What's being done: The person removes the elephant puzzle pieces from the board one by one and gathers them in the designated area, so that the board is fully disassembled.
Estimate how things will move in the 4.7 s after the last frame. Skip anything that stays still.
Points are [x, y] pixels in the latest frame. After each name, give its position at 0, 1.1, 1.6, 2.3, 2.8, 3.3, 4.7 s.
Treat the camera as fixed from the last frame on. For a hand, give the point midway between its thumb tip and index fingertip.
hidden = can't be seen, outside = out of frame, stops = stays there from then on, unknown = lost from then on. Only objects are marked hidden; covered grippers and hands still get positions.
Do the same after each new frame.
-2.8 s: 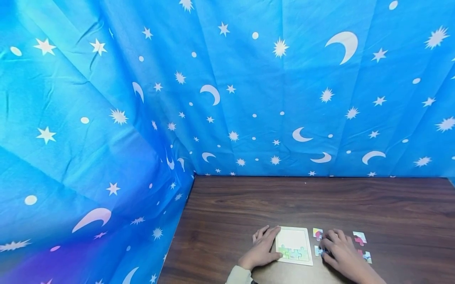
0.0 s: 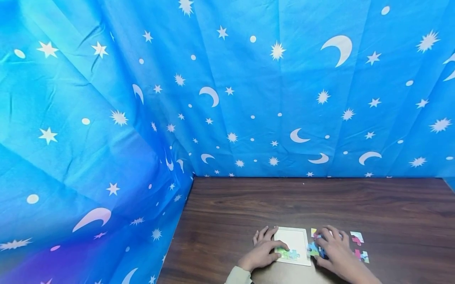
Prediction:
blue and green corner puzzle piece: [314, 250] [360, 255] [377, 275] [368, 273] hidden hidden [366, 272]
left hand: [286, 252] [284, 248] [283, 248] [284, 247] [284, 247] [285, 249] [283, 242]
right hand: [318, 251] [362, 258] [380, 276] [370, 272] [353, 256] [326, 248] [289, 253]

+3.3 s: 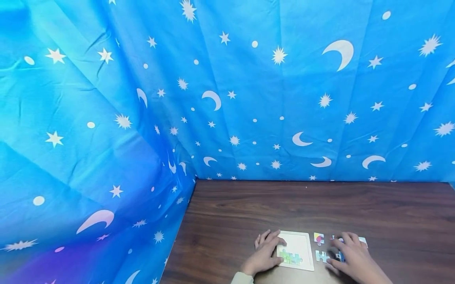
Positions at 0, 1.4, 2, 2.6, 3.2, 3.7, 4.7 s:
blue and green edge puzzle piece: [296, 258] [296, 258] [296, 258] [293, 258] [293, 258] [292, 257] [304, 254]
right hand: [329, 252] [292, 257] [293, 259] [297, 260] [299, 256] [299, 255] [311, 255]

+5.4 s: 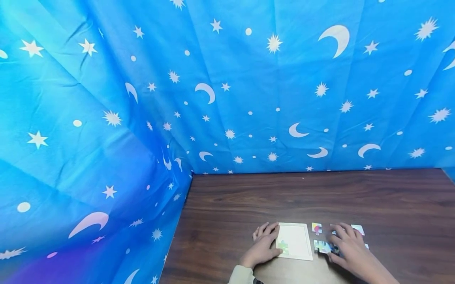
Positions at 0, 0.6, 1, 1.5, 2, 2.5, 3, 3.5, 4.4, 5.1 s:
blue and green edge puzzle piece: [326, 247] [339, 260] [344, 264] stops
light green corner puzzle piece: [283, 247] [283, 247] [283, 247] [283, 247] [283, 247] [283, 247] [283, 247] [284, 249] [283, 246] [295, 244]
right hand: [329, 249] [343, 261] [348, 262] [340, 258] [321, 251] [303, 249] [290, 246] [288, 247] [288, 248] [299, 246]

